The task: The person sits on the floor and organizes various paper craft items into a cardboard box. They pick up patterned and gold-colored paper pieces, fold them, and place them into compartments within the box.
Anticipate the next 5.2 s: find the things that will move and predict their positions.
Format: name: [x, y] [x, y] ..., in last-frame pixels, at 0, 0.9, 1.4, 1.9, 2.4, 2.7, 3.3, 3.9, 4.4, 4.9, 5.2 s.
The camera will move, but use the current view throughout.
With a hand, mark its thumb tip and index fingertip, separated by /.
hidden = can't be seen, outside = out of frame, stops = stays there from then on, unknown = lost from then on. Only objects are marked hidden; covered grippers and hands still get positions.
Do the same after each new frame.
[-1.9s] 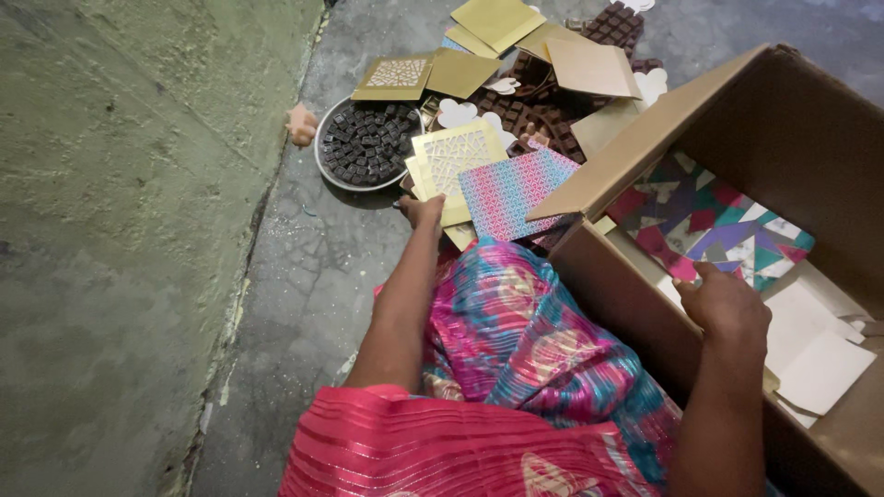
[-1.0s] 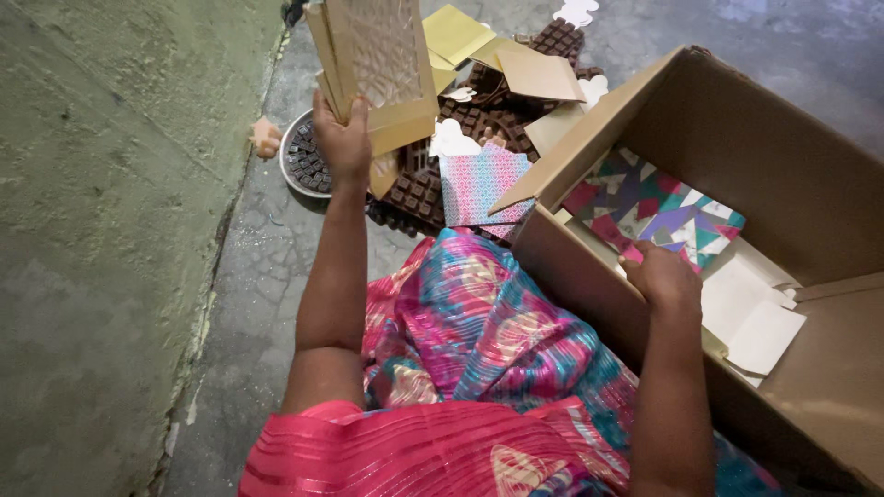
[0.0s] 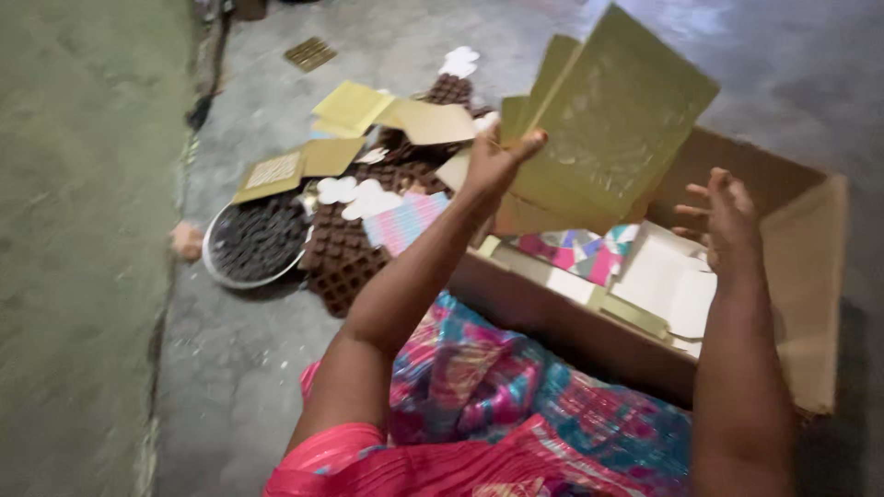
gold lattice-cut card: [622, 117] [685, 158] [729, 180] [666, 158] [664, 143] [706, 169] [696, 187] [690, 203] [686, 204] [685, 194] [683, 197]
gold lattice-cut card: [551, 80] [616, 164] [616, 172] [580, 203] [593, 156] [607, 161] [595, 193] [594, 201] stops
gold lattice-cut card: [515, 121] [573, 231] [570, 220] [565, 247] [566, 221] [558, 205] [551, 227] [546, 231] hidden hidden hidden
left hand: [540, 138]/[536, 122] [604, 175]/[604, 176] [582, 155]/[578, 157] [603, 193]/[597, 190] [593, 163]/[589, 156] [593, 153]/[590, 143] [591, 184]/[590, 171] [590, 189]/[589, 178] [593, 190]/[595, 178] stops
right hand: [707, 177]/[710, 177] [718, 208]/[761, 190] [786, 227]/[816, 224] [711, 195]/[733, 179] [692, 214]/[699, 203] [747, 230]/[754, 222] [733, 244]/[742, 235] [691, 273]/[729, 254] [683, 277]/[728, 249] [623, 293]/[620, 272] [615, 301]/[611, 284]

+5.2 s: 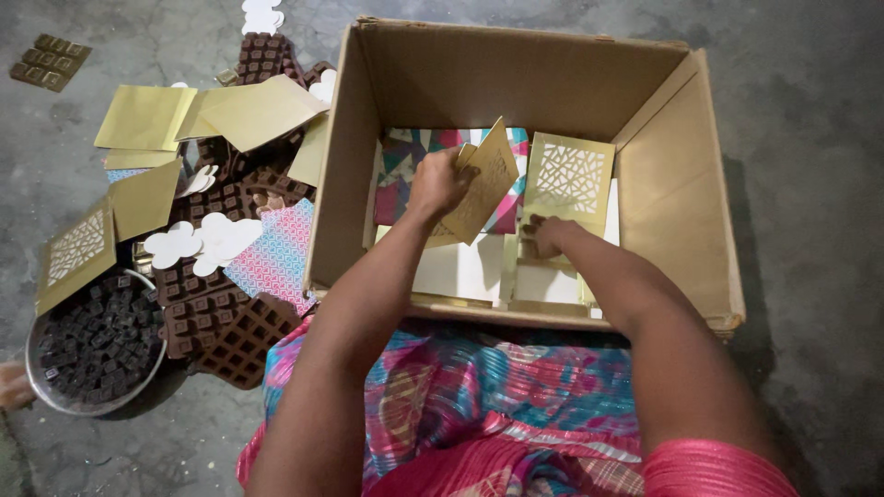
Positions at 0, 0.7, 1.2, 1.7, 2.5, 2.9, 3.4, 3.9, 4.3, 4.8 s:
gold lattice-cut card: [483, 181] [484, 171] [475, 174] [494, 179] [493, 203] [509, 188] [530, 160] [550, 128] [536, 132] [512, 183]
gold lattice-cut card: hidden hidden hidden hidden hidden [442, 217] [436, 147] [462, 181] [429, 104] [440, 106]
left hand: [475, 171]/[471, 151] [474, 171]/[469, 151] [476, 171]/[471, 151] [475, 171]/[470, 152] [476, 166]/[469, 150] [467, 147]/[458, 141] [463, 148]/[455, 141] [459, 139]/[444, 130] [423, 115]/[413, 125] [431, 114]/[420, 120]
right hand: [537, 253]/[528, 233] [552, 252]/[543, 237] [549, 244]/[546, 233] [537, 238]/[532, 229] [536, 248]/[533, 231] [532, 188]/[544, 189] [524, 170]/[527, 174] [572, 141]/[585, 130] [583, 145]/[589, 137] [563, 166]/[565, 151]

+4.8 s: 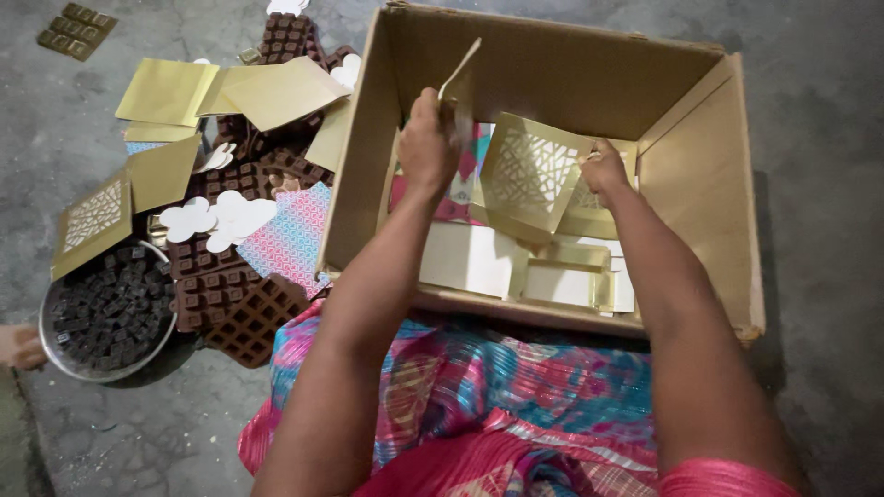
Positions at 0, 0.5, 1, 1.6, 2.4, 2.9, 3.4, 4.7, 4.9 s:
gold lattice-cut card: [530, 175] [516, 175] [513, 167] [517, 167] [519, 168] [528, 163] stops
gold lattice-cut card: [460, 94] [467, 103] [469, 121] [472, 126] [472, 135] [488, 132] [480, 181] [441, 152] [441, 152]
left hand: [450, 102]/[438, 108] [456, 107]/[446, 110] [460, 109]/[447, 112] [461, 108]/[450, 117] [458, 109]/[445, 106] [442, 107]/[427, 95] [477, 138]/[474, 109] [496, 205]/[493, 200] [493, 210]/[487, 200]
right hand: [582, 162]/[585, 147] [529, 232]/[520, 218] [533, 243]/[515, 220] [526, 248]/[520, 224] [528, 242]/[520, 211] [546, 165]/[557, 140] [530, 175]/[535, 172] [482, 194]/[482, 187] [480, 194]/[480, 185]

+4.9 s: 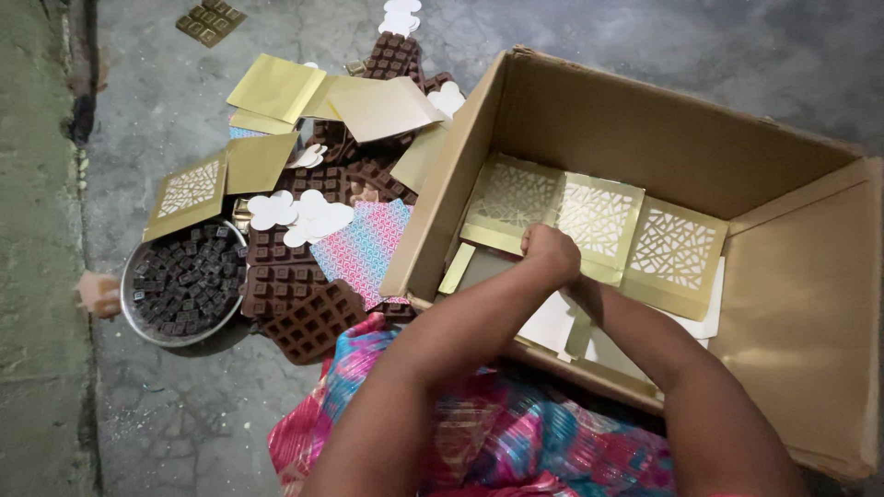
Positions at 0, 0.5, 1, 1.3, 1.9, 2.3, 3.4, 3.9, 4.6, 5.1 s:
gold lattice-cut card: [186, 193] [186, 193] [186, 193] [186, 193] [186, 193] [186, 193] [186, 193] [202, 194] [198, 217] [264, 137]
gold lattice-cut card: [258, 162] [258, 162] [258, 162] [258, 162] [258, 162] [258, 162] [258, 162] [264, 175] [253, 199] [350, 201]
left hand: [557, 277]/[551, 265] [567, 291]/[561, 271] [557, 302]/[550, 279] [551, 298]/[545, 271] [564, 261]/[549, 253] [583, 217]/[580, 192] [296, 201]/[256, 179] [260, 220]/[253, 206] [233, 236]/[227, 234] [234, 154]/[242, 152]
right hand: [541, 254]/[542, 244] [535, 252]/[540, 238] [535, 251]/[544, 232] [539, 250]/[550, 228] [566, 257]/[565, 223] [553, 325]/[566, 299] [545, 336]/[562, 307] [542, 326]/[559, 299] [540, 320]/[553, 292] [544, 314]/[554, 291]

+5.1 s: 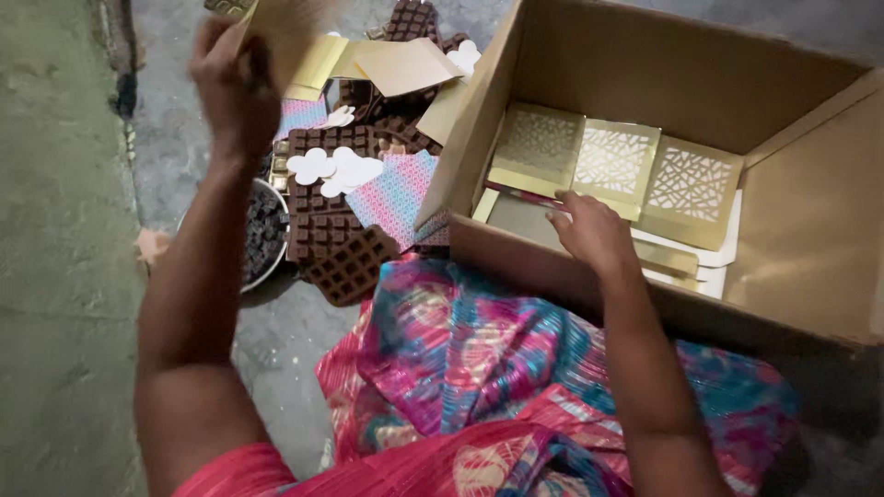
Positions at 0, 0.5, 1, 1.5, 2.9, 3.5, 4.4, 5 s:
gold lattice-cut card: [283, 28] [677, 105] [634, 132] [647, 91] [666, 64] [716, 149] [682, 253] [679, 250]
gold lattice-cut card: [369, 132] [493, 112] [694, 80] hidden [594, 179] [597, 136] stops
left hand: [260, 55]/[267, 52] [577, 60]/[571, 75] [577, 83]/[575, 94] [602, 99]/[592, 104] [588, 81]/[574, 100] [600, 79]/[589, 102] stops
right hand: [551, 213]/[562, 193] [722, 188]/[739, 161] [706, 119]/[761, 43] [650, 113]/[641, 77] [734, 77]/[759, 44] [761, 125]/[757, 115] [733, 227]/[718, 217] [707, 228]/[680, 210]

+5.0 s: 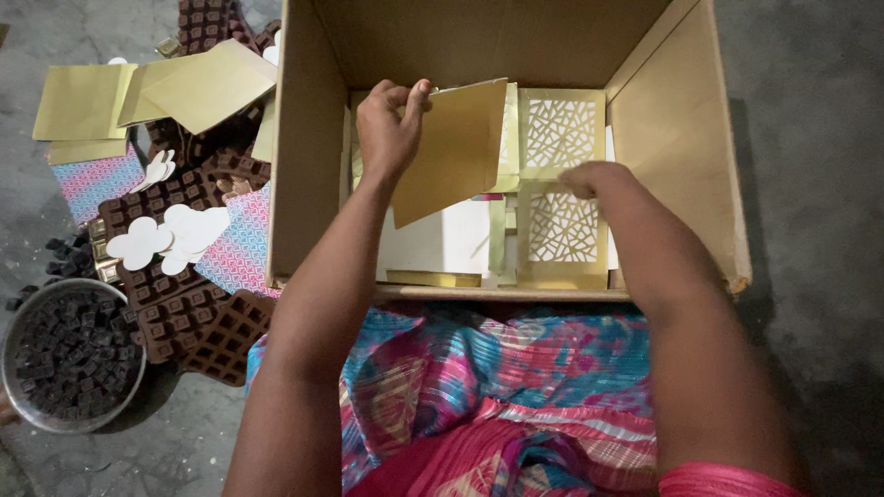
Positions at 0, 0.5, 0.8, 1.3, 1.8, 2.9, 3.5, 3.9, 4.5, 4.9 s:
gold lattice-cut card: [450, 148] [481, 127] [473, 99] [509, 90] [494, 180] [507, 229] [503, 230] [497, 228] [490, 224] [497, 228]
left hand: [427, 84]/[423, 103] [427, 108]/[427, 83] [408, 130]/[421, 122] [429, 148]/[447, 115] [473, 161]/[463, 150] [458, 166]/[426, 138] stops
right hand: [586, 187]/[559, 173] [543, 126]/[541, 120] [602, 76]/[557, 84] [570, 96]/[626, 30] [518, 121]/[520, 79] [536, 195]/[523, 177] [537, 196]/[516, 179] [548, 217]/[531, 212] [519, 240]/[498, 214] [566, 198]/[544, 194]

